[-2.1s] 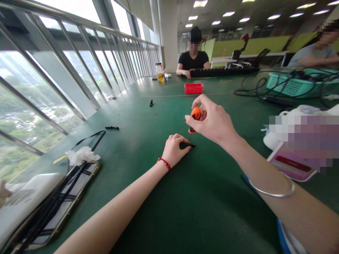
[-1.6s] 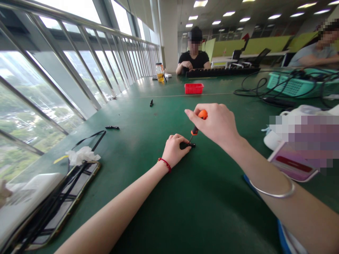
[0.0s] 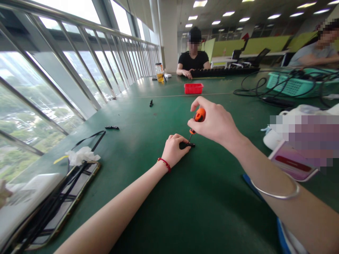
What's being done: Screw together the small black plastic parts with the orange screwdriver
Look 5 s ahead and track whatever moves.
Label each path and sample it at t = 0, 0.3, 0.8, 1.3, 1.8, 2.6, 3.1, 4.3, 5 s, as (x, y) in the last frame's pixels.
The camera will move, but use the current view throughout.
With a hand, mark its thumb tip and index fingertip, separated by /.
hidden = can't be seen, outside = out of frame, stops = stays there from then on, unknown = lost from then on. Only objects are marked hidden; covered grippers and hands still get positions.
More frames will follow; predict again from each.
orange and black screwdriver: (195, 125) (199, 116) (194, 135) (194, 139) (193, 139) (193, 140) (213, 125) (209, 128) (209, 130)
right hand: (189, 120)/(192, 116) (193, 105)/(194, 117) (192, 146)/(192, 142) (193, 146)/(192, 144) (192, 147)/(191, 145) (192, 147)/(191, 145) (210, 123)/(206, 125) (210, 122)/(212, 119) (208, 121)/(211, 114)

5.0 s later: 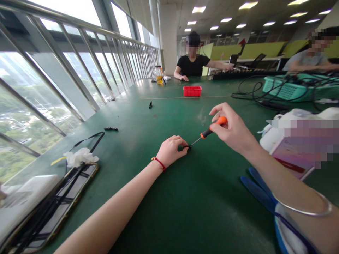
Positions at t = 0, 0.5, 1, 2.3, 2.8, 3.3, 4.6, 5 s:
orange and black screwdriver: (208, 132) (208, 132) (208, 133) (208, 133) (197, 135) (196, 138) (203, 135) (203, 136)
small black plastic part: (186, 147) (186, 147) (186, 148) (186, 147) (188, 145) (189, 145) (116, 145) (117, 144)
left hand: (186, 148)/(186, 148) (186, 148)/(187, 148) (186, 148)/(186, 148) (186, 148)/(187, 148) (187, 144)/(187, 144) (188, 146)/(188, 146) (112, 143)/(109, 143) (116, 143)/(111, 145)
right hand: (207, 124)/(209, 117) (205, 120)/(209, 128) (205, 126)/(207, 120) (203, 123)/(205, 135) (194, 144)/(192, 140) (194, 146)/(192, 145) (199, 139)/(197, 140) (199, 140)/(197, 140)

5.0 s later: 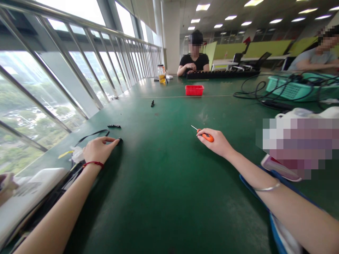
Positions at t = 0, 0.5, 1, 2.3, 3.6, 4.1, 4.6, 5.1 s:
orange and black screwdriver: (203, 134) (203, 134) (203, 134) (204, 131) (201, 122) stops
small black plastic part: (119, 141) (119, 141) (119, 141) (177, 141) (184, 145) stops
left hand: (118, 140)/(114, 142) (119, 141)/(113, 142) (118, 141)/(113, 141) (176, 144)/(175, 142) (188, 146)/(188, 146) (187, 147)/(188, 146) stops
right hand: (199, 138)/(198, 138) (199, 138)/(198, 138) (199, 138)/(197, 138) (204, 133)/(206, 130) (198, 111)/(204, 118) (199, 114)/(200, 112) (198, 108)/(201, 118) (198, 114)/(199, 115)

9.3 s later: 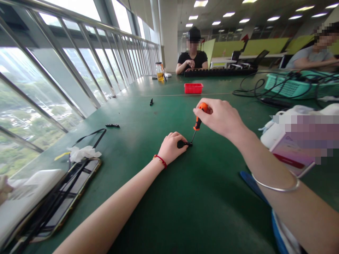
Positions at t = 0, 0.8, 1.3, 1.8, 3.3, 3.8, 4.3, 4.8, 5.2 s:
orange and black screwdriver: (198, 123) (201, 122) (199, 123) (201, 123) (195, 126) (196, 127) (196, 127) (194, 125) (193, 127)
right hand: (195, 110)/(199, 114) (197, 109)/(201, 116) (195, 113)/(199, 113) (197, 114)/(200, 113) (192, 116)/(196, 122) (192, 116)/(197, 122) (192, 115)/(197, 122) (189, 111)/(195, 119) (186, 115)/(192, 116)

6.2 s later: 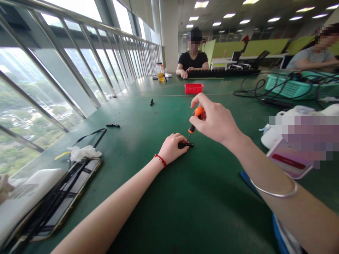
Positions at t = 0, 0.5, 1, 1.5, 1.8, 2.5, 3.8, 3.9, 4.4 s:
right hand: (192, 117)/(190, 110) (189, 113)/(194, 118) (189, 119)/(191, 113) (191, 119)/(193, 107) (189, 116)/(192, 114) (189, 115)/(194, 118) (185, 119)/(190, 116) (187, 117)/(191, 119) (190, 119)/(192, 110)

